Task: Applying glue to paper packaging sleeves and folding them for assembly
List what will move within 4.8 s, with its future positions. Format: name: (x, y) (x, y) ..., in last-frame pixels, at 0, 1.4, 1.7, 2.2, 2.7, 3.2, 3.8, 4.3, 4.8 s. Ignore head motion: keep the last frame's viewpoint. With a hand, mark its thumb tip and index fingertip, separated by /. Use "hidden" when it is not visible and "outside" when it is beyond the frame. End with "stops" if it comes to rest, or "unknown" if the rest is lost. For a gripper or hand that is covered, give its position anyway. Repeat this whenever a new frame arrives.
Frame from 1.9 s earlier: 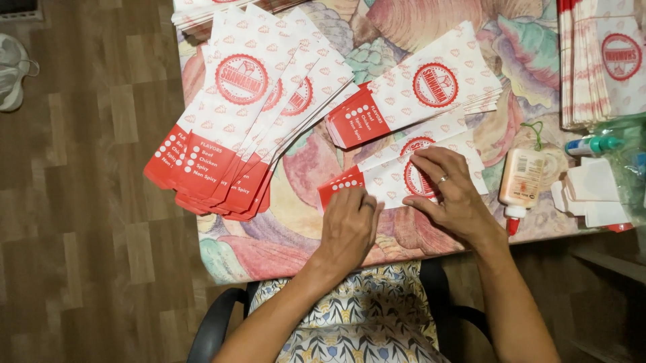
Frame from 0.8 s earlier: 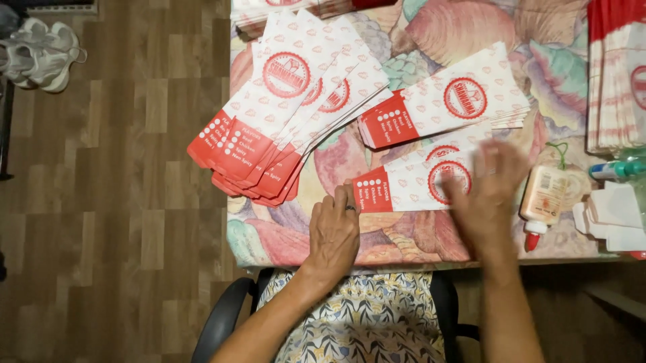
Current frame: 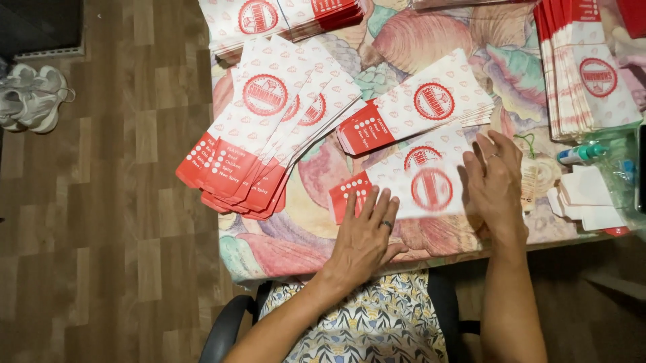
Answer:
glue bottle with red nozzle: (526, 184) (540, 184) (538, 183) (538, 177) (479, 188) (381, 203) (516, 186) stops
red and white paper sleeve: (412, 193) (260, 127) stops
red and white paper sleeve: (408, 160) (408, 173) (407, 170) (410, 172) (407, 171) (404, 165) (406, 175) stops
left hand: (411, 249)/(397, 200) (394, 200)/(385, 192) (384, 186)/(373, 198) (381, 168)/(372, 176) (380, 163)/(373, 171) (377, 162)/(374, 166) (381, 197)/(381, 199) (391, 195)/(387, 196) (391, 197)/(390, 195)
right hand: (469, 153)/(479, 138) (547, 186)/(569, 175) (536, 184)/(568, 188) (540, 176)/(568, 184) (480, 192)/(504, 188) (385, 211)/(399, 197) (528, 179)/(556, 166) (456, 186)/(454, 180) (458, 184)/(454, 180)

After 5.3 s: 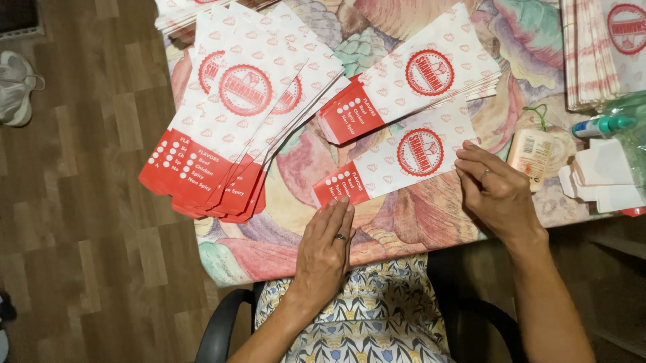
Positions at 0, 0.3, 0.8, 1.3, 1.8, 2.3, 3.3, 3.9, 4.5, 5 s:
red and white paper sleeve: (401, 160) (400, 160) (401, 161) (398, 162) (407, 156) (395, 157) (395, 156) (398, 149) (399, 187) (399, 226)
left hand: (348, 230)/(350, 207) (339, 230)/(350, 208) (346, 228)/(351, 207) (354, 227)/(353, 208) (409, 150)/(408, 142) (339, 195)/(325, 175) (378, 245)/(364, 193) (385, 228)/(366, 181) (372, 241)/(372, 219) (391, 254)/(393, 237)
right hand: (462, 166)/(456, 162) (423, 167)/(418, 161) (476, 157)/(473, 144) (437, 124)/(438, 115) (449, 115)/(455, 95) (446, 117)/(454, 95) (448, 117)/(458, 96) (454, 111)/(460, 93) (479, 118)/(477, 105) (464, 96)/(458, 76)

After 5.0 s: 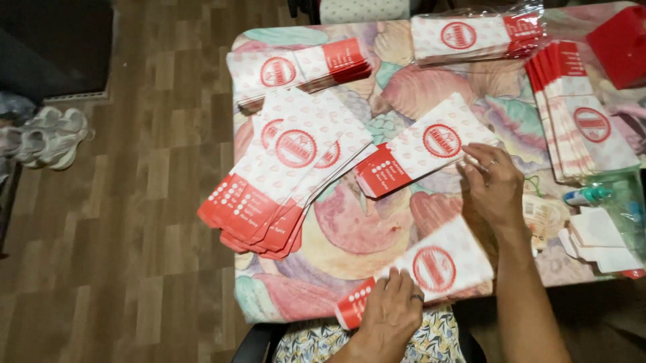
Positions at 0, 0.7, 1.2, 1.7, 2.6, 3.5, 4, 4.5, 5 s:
glue bottle with red nozzle: (533, 220) (533, 220) (527, 227) (555, 230) (545, 220) (451, 238) (538, 223) (536, 230) (536, 230)
red and white paper sleeve: (417, 277) (276, 164) stops
red and white paper sleeve: (424, 149) (418, 221) (420, 219) (422, 219) (424, 223) (420, 226) (410, 231) stops
left hand: (412, 302)/(413, 286) (289, 160)/(281, 154) (408, 259)/(394, 237) (395, 234)/(387, 245) (394, 220)/(388, 228) (390, 227)/(389, 226) (389, 263)/(379, 255) (380, 258)/(375, 257) (380, 261)/(388, 252)
right hand: (471, 164)/(464, 149) (416, 248)/(421, 224) (526, 239)/(535, 229) (542, 230)/(557, 219) (538, 220)/(567, 216) (451, 241)/(466, 225) (540, 225)/(545, 214) (462, 244)/(460, 245) (453, 238)/(459, 242)

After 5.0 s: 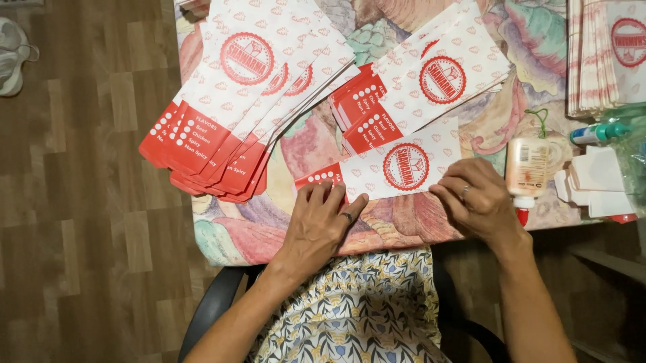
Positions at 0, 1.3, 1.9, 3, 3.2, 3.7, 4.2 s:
glue bottle with red nozzle: (526, 173) (526, 173) (526, 173) (526, 173) (525, 178) (545, 167) (548, 162)
red and white paper sleeve: (385, 172) (383, 173) (387, 172) (242, 86) stops
red and white paper sleeve: (423, 93) (423, 93) (414, 95) (405, 160) stops
left hand: (351, 206)/(360, 196) (290, 202)/(288, 170) (346, 194)/(329, 170) (374, 188)/(353, 189) (379, 197)/(369, 182) (375, 179)/(364, 179) (362, 159)/(350, 164)
right hand: (434, 181)/(440, 186) (416, 178)/(432, 128) (472, 113)/(482, 96) (532, 175)/(571, 164) (524, 177)/(541, 164) (543, 165)/(573, 165) (544, 158)/(576, 167)

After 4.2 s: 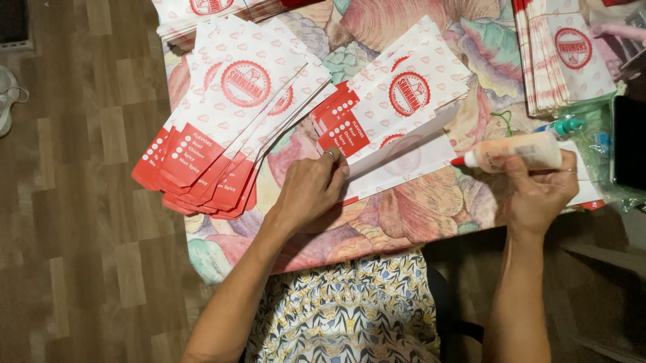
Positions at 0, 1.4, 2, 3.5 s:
glue bottle with red nozzle: (511, 154) (498, 165) (496, 158) (496, 158)
left hand: (344, 167)/(333, 172) (356, 198)/(354, 196) (359, 198)/(358, 195) (363, 180)/(361, 150)
right hand: (510, 154)/(540, 159) (510, 159)/(520, 160) (440, 170)/(437, 166) (412, 142)/(409, 122)

